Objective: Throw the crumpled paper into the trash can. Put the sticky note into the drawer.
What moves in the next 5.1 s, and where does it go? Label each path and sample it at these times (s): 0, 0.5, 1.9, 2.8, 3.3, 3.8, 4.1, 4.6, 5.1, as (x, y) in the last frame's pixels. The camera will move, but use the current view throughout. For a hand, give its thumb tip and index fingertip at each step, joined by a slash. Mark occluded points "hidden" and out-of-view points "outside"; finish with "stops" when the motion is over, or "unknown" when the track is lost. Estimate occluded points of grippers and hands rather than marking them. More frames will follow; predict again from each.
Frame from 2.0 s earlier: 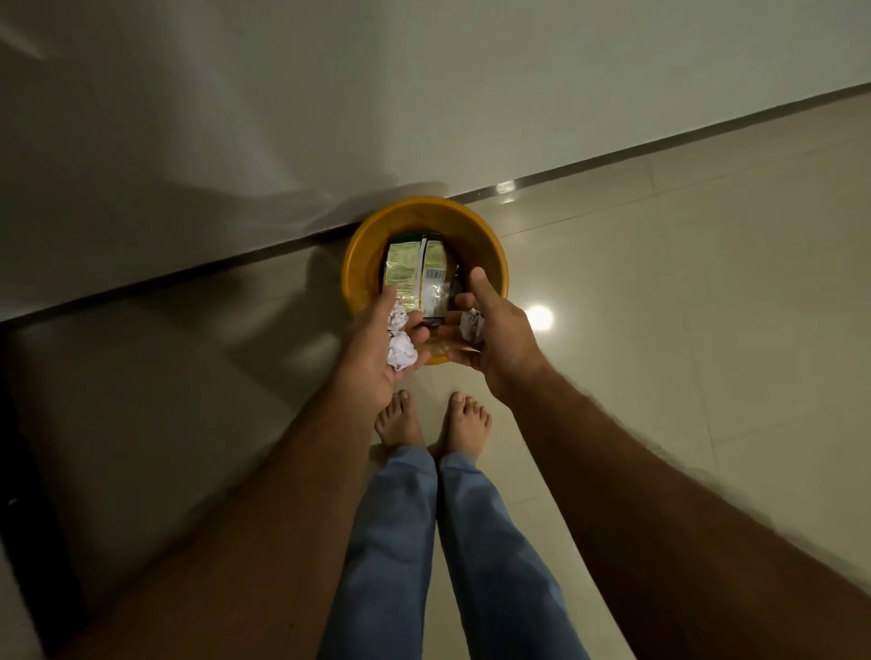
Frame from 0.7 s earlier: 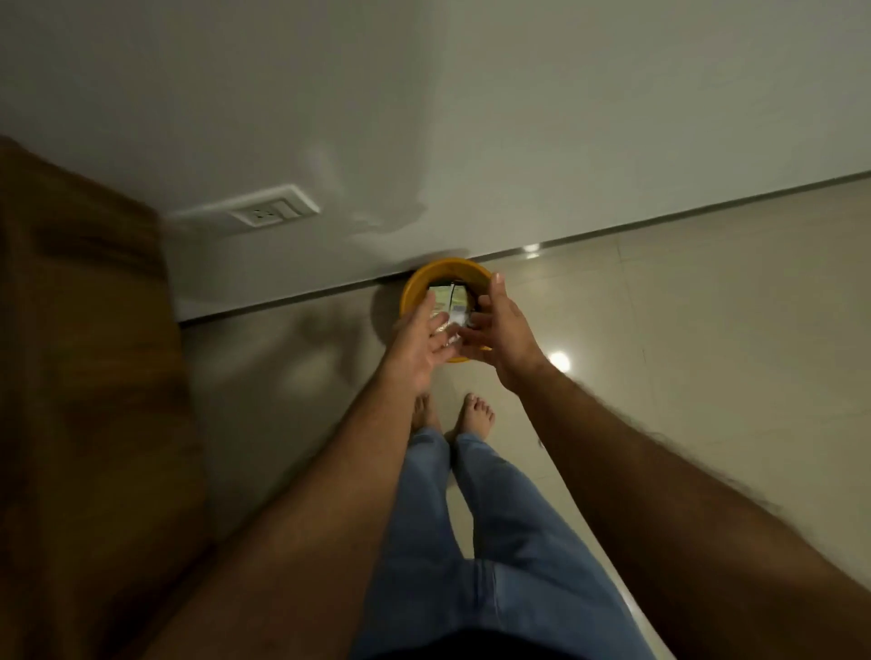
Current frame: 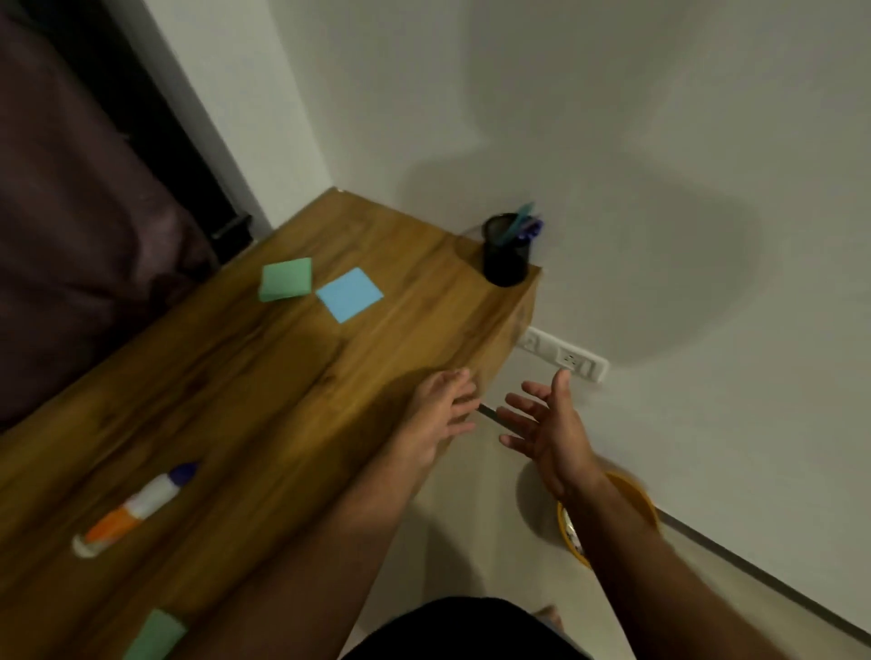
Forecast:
blue sticky note pad: (350, 294) (350, 294) (350, 294) (357, 289) (316, 268) (297, 271) (298, 280) (286, 327) (220, 467)
left hand: (468, 370)/(469, 372) (259, 435)/(271, 431) (284, 341)/(290, 342) (333, 281)/(319, 286) (296, 264)/(276, 260) (282, 272)/(261, 264) (274, 284)/(254, 280) (266, 335)/(251, 316) (193, 492)/(172, 479)
right hand: (558, 370)/(515, 386) (350, 401)/(328, 422) (365, 299)/(366, 299) (360, 258)/(364, 264) (334, 243)/(332, 248) (309, 247)/(312, 254) (311, 252)/(312, 255) (298, 303)/(294, 301) (232, 444)/(230, 435)

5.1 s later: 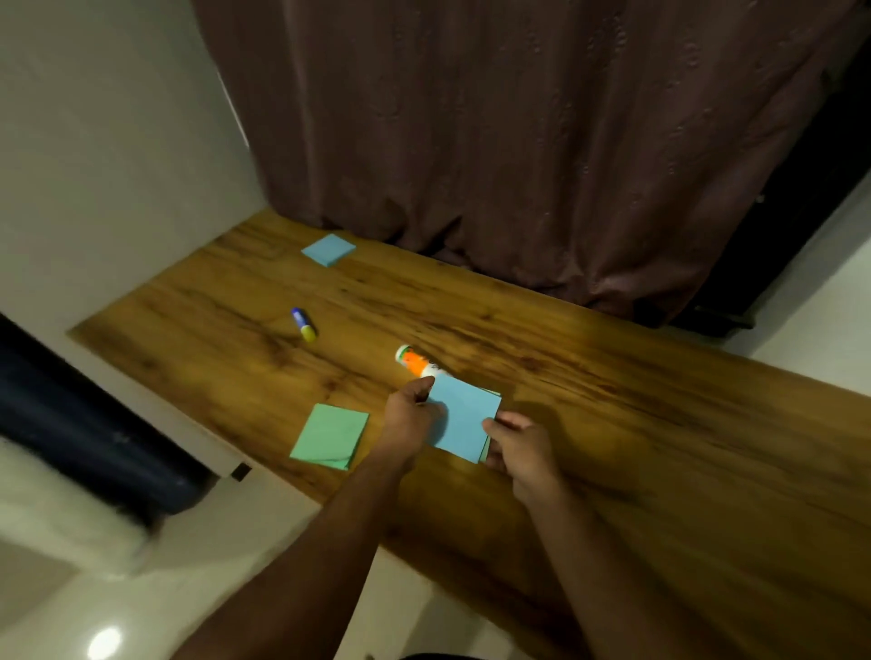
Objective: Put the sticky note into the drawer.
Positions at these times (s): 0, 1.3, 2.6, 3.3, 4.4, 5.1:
blue sticky note pad: (463, 418) (333, 426) (265, 335) (301, 257) (304, 265) (236, 296)
left hand: (438, 410)/(445, 390) (315, 410)/(315, 405) (242, 329)/(249, 313) (294, 248)/(299, 244) (293, 256)/(301, 253) (217, 288)/(228, 274)
right hand: (482, 421)/(491, 413) (358, 415)/(366, 414) (287, 333)/(305, 330) (306, 254)/(313, 255) (313, 266)/(327, 268) (255, 299)/(266, 289)

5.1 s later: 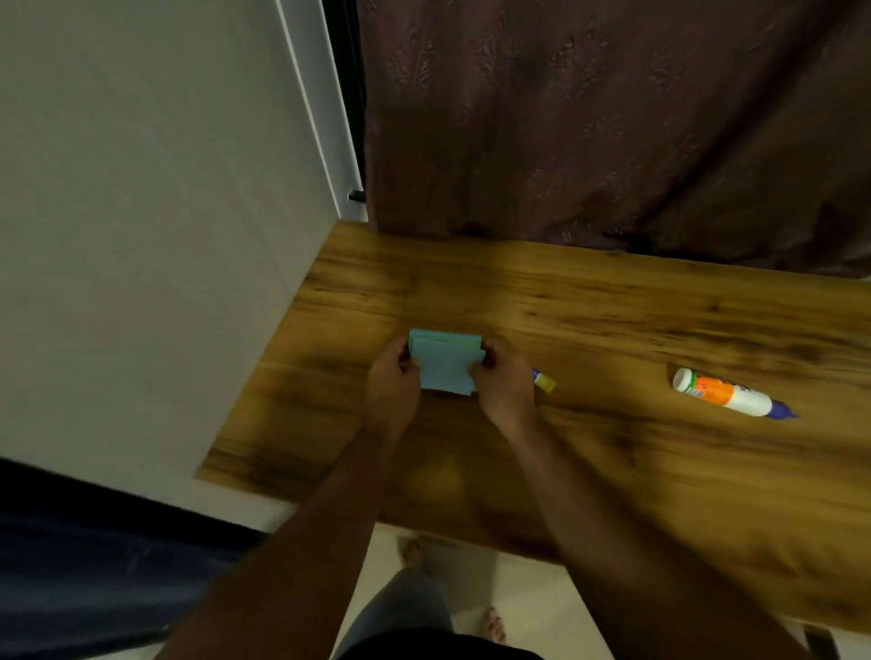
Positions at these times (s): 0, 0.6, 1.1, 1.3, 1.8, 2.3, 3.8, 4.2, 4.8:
blue sticky note pad: (445, 362) (444, 391) (491, 423) (487, 434) stops
wooden desk drawer: hidden (459, 548) (459, 548) (459, 548) (459, 548) (459, 548) outside outside outside
left hand: (414, 358)/(412, 333) (415, 394)/(410, 378) (463, 412)/(458, 411) (460, 424)/(452, 427) (413, 476)/(423, 498) (361, 530)/(394, 560) outside/(479, 635) outside outside
right hand: (476, 360)/(476, 341) (470, 393)/(473, 372) (517, 422)/(516, 417) (512, 439)/(516, 433) (530, 488)/(517, 510) (549, 580)/(499, 583) outside/(520, 641) outside outside

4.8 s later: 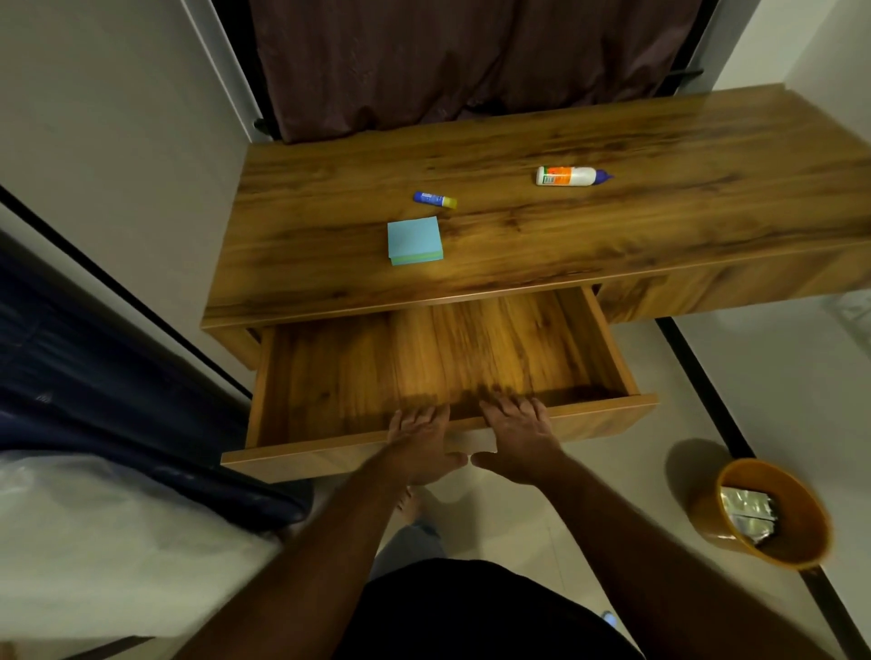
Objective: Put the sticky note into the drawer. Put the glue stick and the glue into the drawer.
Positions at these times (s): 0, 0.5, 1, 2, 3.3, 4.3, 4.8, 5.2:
blue sticky note pad: (415, 240) (415, 240) (415, 237) (500, 298) (571, 386) stops
left hand: (467, 453)/(447, 398) (430, 328)/(424, 321) (399, 228)/(393, 234) (475, 302)/(463, 293) (555, 385)/(546, 383) (538, 311)/(533, 306) (464, 248)/(456, 230) (440, 214)/(434, 189)
right hand: (465, 456)/(480, 399) (462, 348)/(476, 336) (443, 225)/(446, 228) (537, 282)/(534, 281) (628, 306)/(600, 331) (558, 296)/(556, 308) (511, 256)/(513, 257) (504, 243)/(506, 245)

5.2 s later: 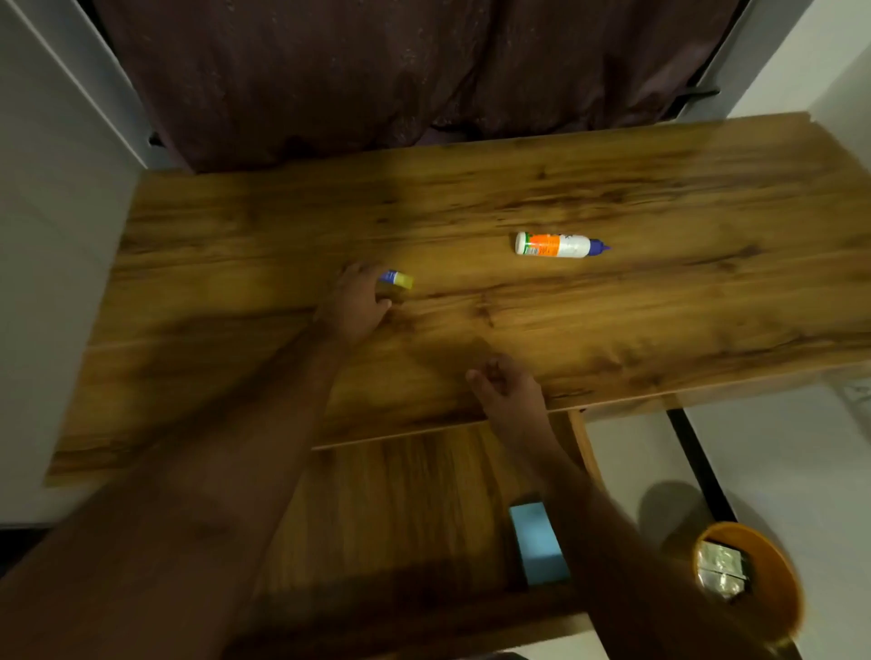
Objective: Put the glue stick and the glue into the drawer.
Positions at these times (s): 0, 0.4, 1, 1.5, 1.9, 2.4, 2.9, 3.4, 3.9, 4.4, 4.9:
blue and yellow glue stick: (392, 278) (399, 281) (439, 281) (480, 281) (487, 309) (475, 411) (431, 508) (431, 494) (478, 476) (495, 470) (507, 474)
white and orange glue bottle: (559, 245) (559, 245) (559, 245) (552, 251) (556, 285) (549, 401) (498, 506) (518, 459) (538, 478) (542, 437) (543, 438)
left hand: (389, 302)/(382, 266) (411, 301)/(407, 267) (450, 282)/(438, 271) (491, 277)/(472, 267) (497, 301)/(495, 305) (478, 408)/(484, 404) (432, 483)/(435, 486) (431, 475)/(428, 475) (478, 457)/(477, 458) (494, 452)/(490, 453) (503, 457)/(492, 459)
right hand: (470, 372)/(473, 372) (482, 345)/(483, 344) (538, 279)/(547, 257) (566, 273)/(572, 241) (560, 302)/(571, 281) (550, 403)/(560, 385) (495, 479)/(503, 465) (507, 423)/(512, 431) (523, 424)/(521, 436) (536, 472)/(530, 457) (546, 460)/(539, 453)

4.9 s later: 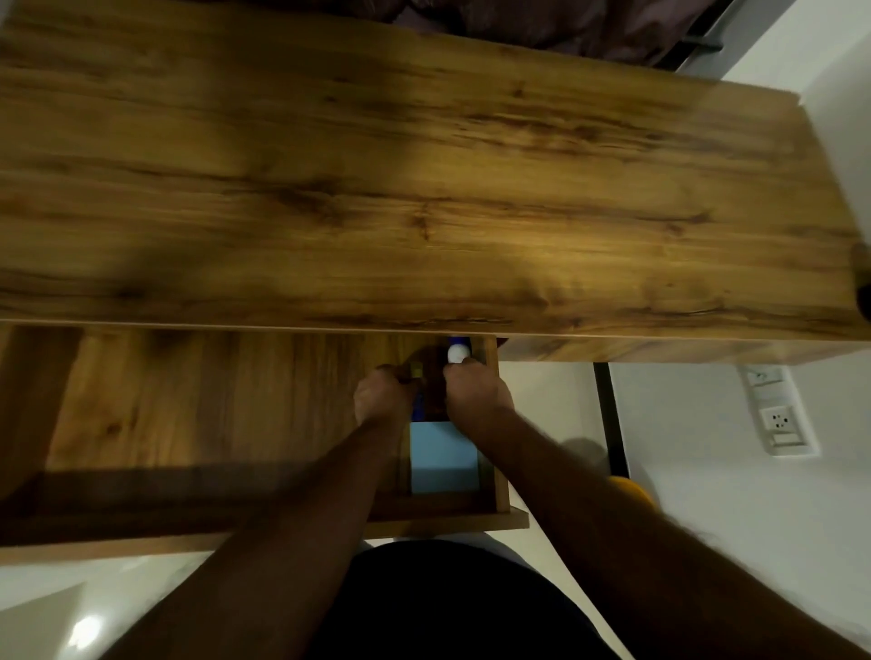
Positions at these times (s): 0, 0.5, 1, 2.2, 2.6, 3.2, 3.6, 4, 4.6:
wooden desk drawer: (245, 542) (245, 542) (245, 542) (245, 542) (245, 542) (249, 541) (261, 510) (262, 451) (279, 352)
left hand: (416, 375)/(405, 376) (421, 377)/(408, 386) (425, 392)/(407, 391) (336, 437)/(335, 438) (228, 521)/(243, 516) outside/(126, 529) (45, 500)/(129, 490) (38, 428)/(140, 421) (88, 295)/(168, 319)
right hand: (453, 381)/(450, 374) (449, 397)/(449, 382) (451, 401)/(452, 391) (368, 470)/(388, 451) (382, 519)/(403, 499) (434, 535)/(422, 523) (417, 488)/(419, 491) (415, 431)/(409, 436) (422, 317)/(404, 337)

